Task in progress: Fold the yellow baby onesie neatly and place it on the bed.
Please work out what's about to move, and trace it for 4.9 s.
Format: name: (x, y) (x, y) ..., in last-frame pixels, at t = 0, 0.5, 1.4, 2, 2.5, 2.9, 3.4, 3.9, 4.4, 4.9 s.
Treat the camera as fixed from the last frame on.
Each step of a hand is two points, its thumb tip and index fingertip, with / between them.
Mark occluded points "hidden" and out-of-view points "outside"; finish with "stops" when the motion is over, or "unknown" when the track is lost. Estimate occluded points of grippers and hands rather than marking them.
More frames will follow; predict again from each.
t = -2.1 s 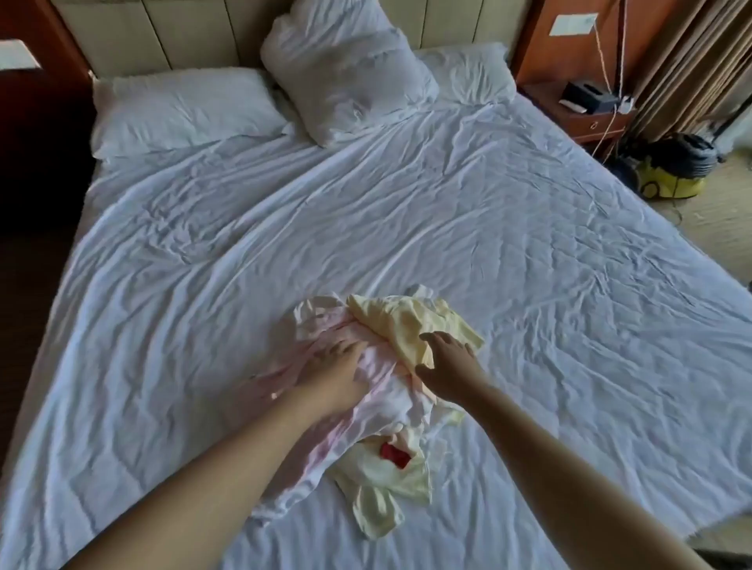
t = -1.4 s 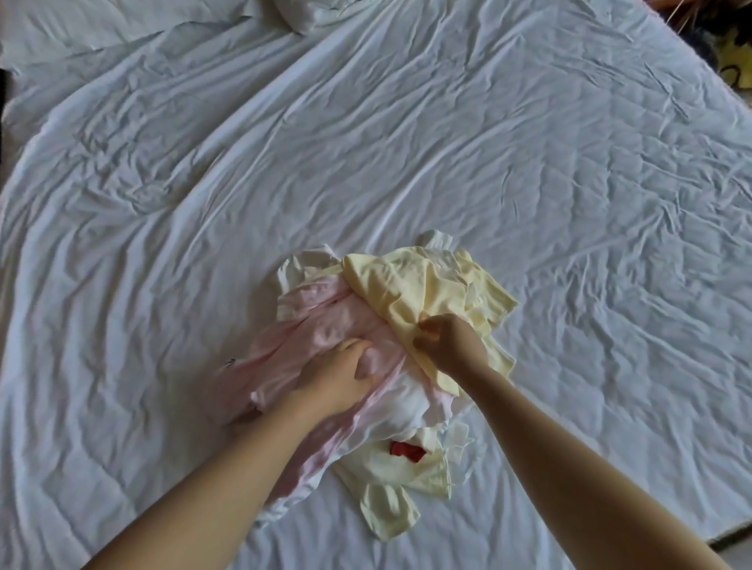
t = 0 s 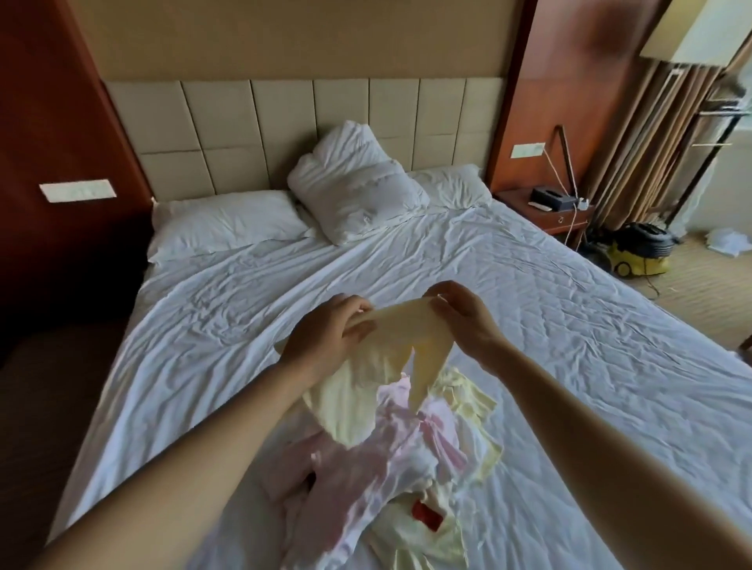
yellow baby onesie with white collar: (374, 358) (371, 456) (369, 478) (395, 475) (486, 442) (591, 390) (651, 303) (595, 322) (580, 425) (614, 486)
left hand: (373, 322)/(369, 313) (372, 500)/(377, 498) (339, 442)/(335, 442) (364, 434)/(361, 440) (464, 361)/(465, 369) (570, 316)/(564, 316) (597, 251)/(585, 251) (568, 333)/(559, 332) (566, 476)/(559, 474) (597, 562)/(598, 561)
right hand: (437, 304)/(427, 302) (425, 492)/(412, 502) (395, 433)/(397, 434) (445, 436)/(445, 445) (567, 409)/(573, 423) (672, 337)/(683, 347) (670, 245)/(674, 246) (626, 324)/(631, 322) (621, 461)/(620, 456) (663, 534)/(658, 526)

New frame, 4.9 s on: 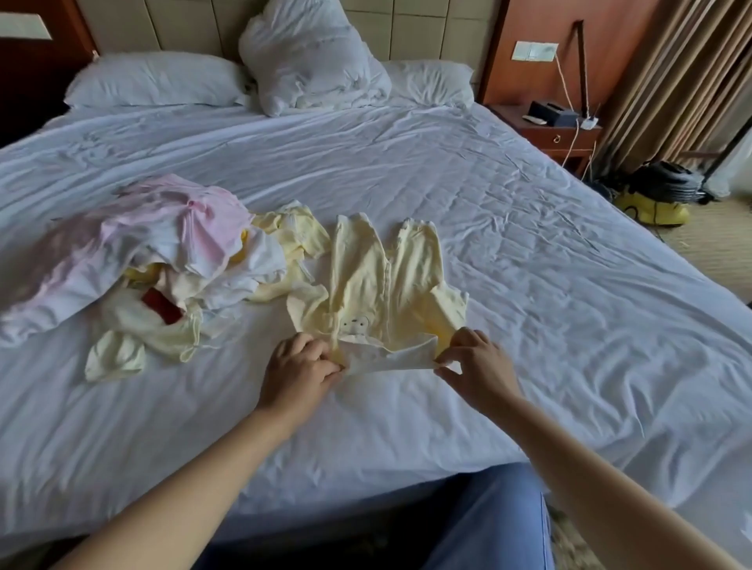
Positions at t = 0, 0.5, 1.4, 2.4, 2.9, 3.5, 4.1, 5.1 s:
yellow baby onesie with white collar: (385, 300) (384, 323) (390, 328) (378, 327) (384, 325) stops
left hand: (337, 380)/(335, 377) (323, 411)/(327, 419) (288, 316)/(287, 317) (218, 354)/(196, 332) (206, 377)/(208, 370) (395, 355)/(400, 340) (475, 395)/(459, 368) (468, 369)/(466, 363)
right hand: (434, 366)/(435, 360) (448, 412)/(426, 405) (308, 293)/(301, 295) (230, 331)/(221, 321) (259, 355)/(227, 356) (433, 335)/(418, 329) (481, 335)/(458, 324) (510, 331)/(505, 327)

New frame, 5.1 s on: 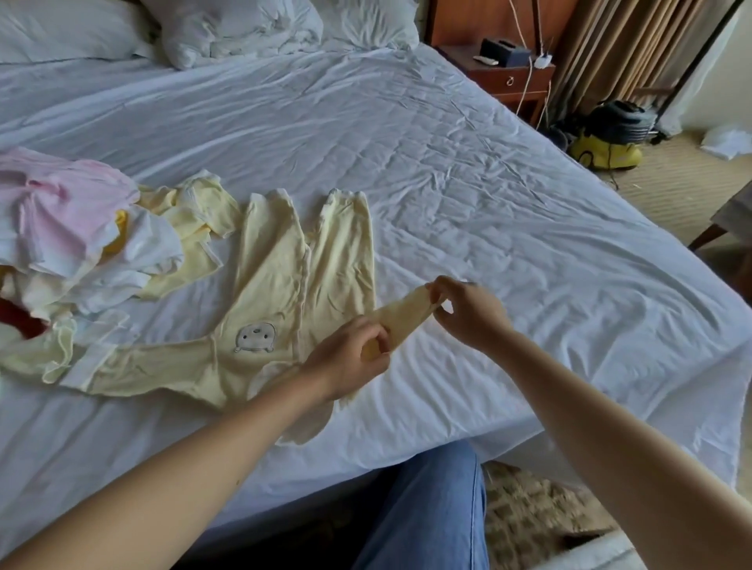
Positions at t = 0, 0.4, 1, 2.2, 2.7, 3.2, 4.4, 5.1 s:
left hand: (389, 356)/(386, 350) (401, 393)/(401, 382) (263, 382)/(259, 361) (245, 356)/(246, 366) (241, 369)/(244, 378) (286, 413)/(285, 360) (393, 370)/(399, 357) (390, 343)/(389, 320)
right hand: (439, 306)/(433, 302) (476, 362)/(464, 351) (316, 371)/(345, 371) (350, 351)/(346, 349) (350, 364)/(351, 360) (323, 400)/(317, 361) (454, 329)/(442, 321) (426, 312)/(412, 298)

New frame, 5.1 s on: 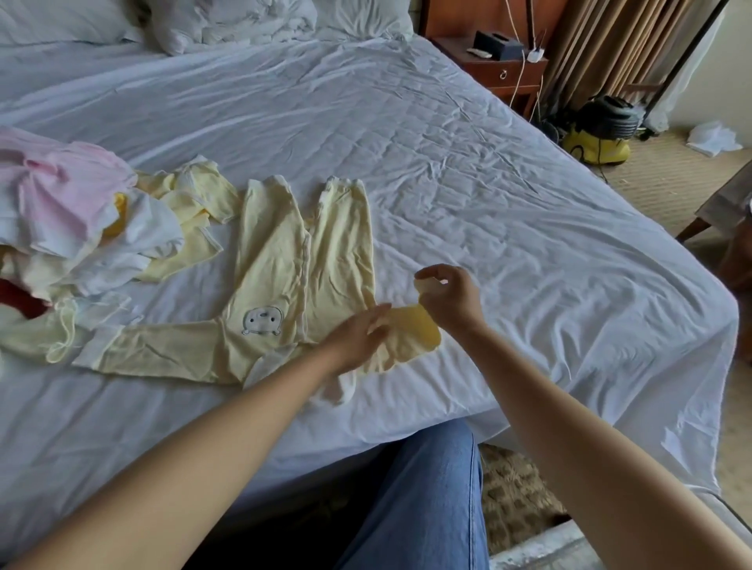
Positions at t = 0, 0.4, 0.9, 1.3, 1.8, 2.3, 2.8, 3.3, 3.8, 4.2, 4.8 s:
yellow baby onesie with white collar: (303, 294) (299, 289) (299, 289) (299, 289) (299, 289) (285, 293) (276, 295) (297, 296) (298, 295) (297, 300) (290, 319)
left hand: (390, 324)/(389, 302) (262, 289)/(279, 296) (283, 344)/(295, 320) (297, 354)/(293, 316) (154, 399)/(172, 369) (148, 410)/(164, 373) (149, 367)/(97, 333) (230, 350)/(252, 303) (282, 377)/(285, 330) (240, 394)/(266, 359) (243, 409)/(247, 408)
right hand: (425, 294)/(411, 280) (279, 296)/(285, 272) (318, 342)/(314, 315) (313, 358)/(310, 319) (169, 343)/(150, 332) (107, 345)/(75, 361) (144, 322)/(135, 327) (323, 315)/(318, 317) (359, 349)/(348, 337) (338, 396)/(325, 353) (344, 387)/(333, 379)

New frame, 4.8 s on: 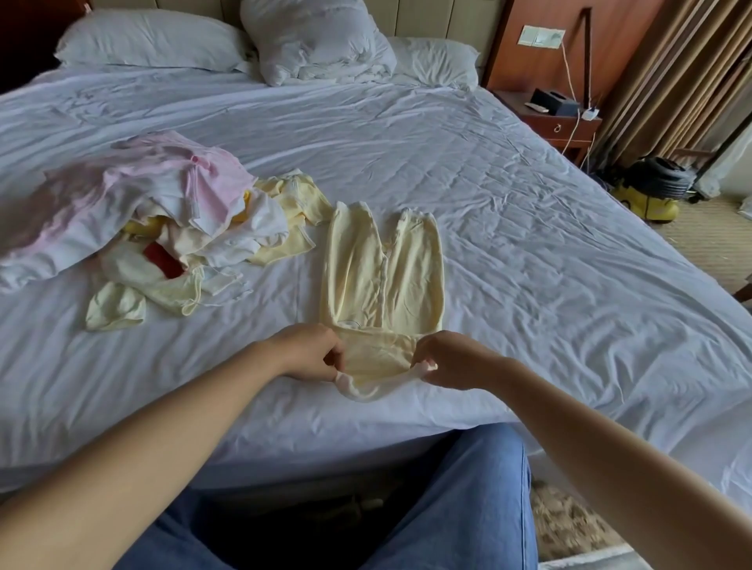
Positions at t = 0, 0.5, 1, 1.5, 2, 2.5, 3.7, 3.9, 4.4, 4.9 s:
yellow baby onesie with white collar: (383, 306) (383, 312) (386, 312) (381, 316) (379, 316) (386, 311) (382, 329) (385, 327) (383, 321) (380, 308)
left hand: (339, 373)/(340, 374) (350, 392)/(338, 380) (395, 304)/(392, 303) (407, 230)/(405, 220) (398, 229)/(400, 206) (401, 241)/(404, 236) (402, 259)/(403, 244) (351, 230)/(356, 219) (341, 217)/(331, 216) (330, 200)/(325, 198)
right hand: (421, 370)/(410, 364) (420, 380)/(411, 385) (430, 293)/(419, 293) (436, 228)/(429, 225) (433, 224)/(429, 204) (447, 239)/(436, 235) (419, 268)/(418, 252) (396, 231)/(394, 223) (366, 218)/(374, 225) (365, 204)/(372, 192)

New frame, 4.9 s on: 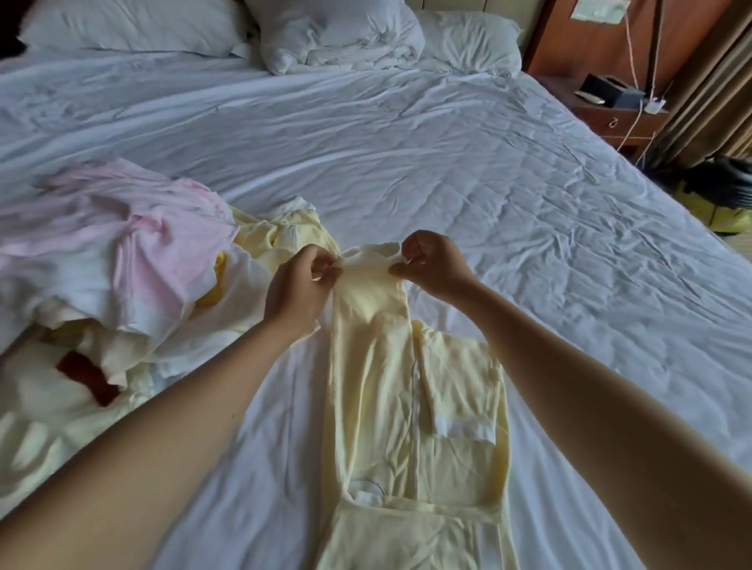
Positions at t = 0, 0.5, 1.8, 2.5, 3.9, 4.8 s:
yellow baby onesie with white collar: (414, 452) (421, 496) (419, 499) (421, 522) (416, 406) (414, 407)
left hand: (341, 268)/(333, 266) (331, 403)/(342, 399) (379, 479)/(388, 430) outside (366, 344)/(355, 349) (364, 352)/(370, 344)
right hand: (391, 272)/(403, 259) (414, 411)/(407, 403) (459, 485)/(447, 439) outside (467, 355)/(464, 355) (456, 355)/(449, 347)

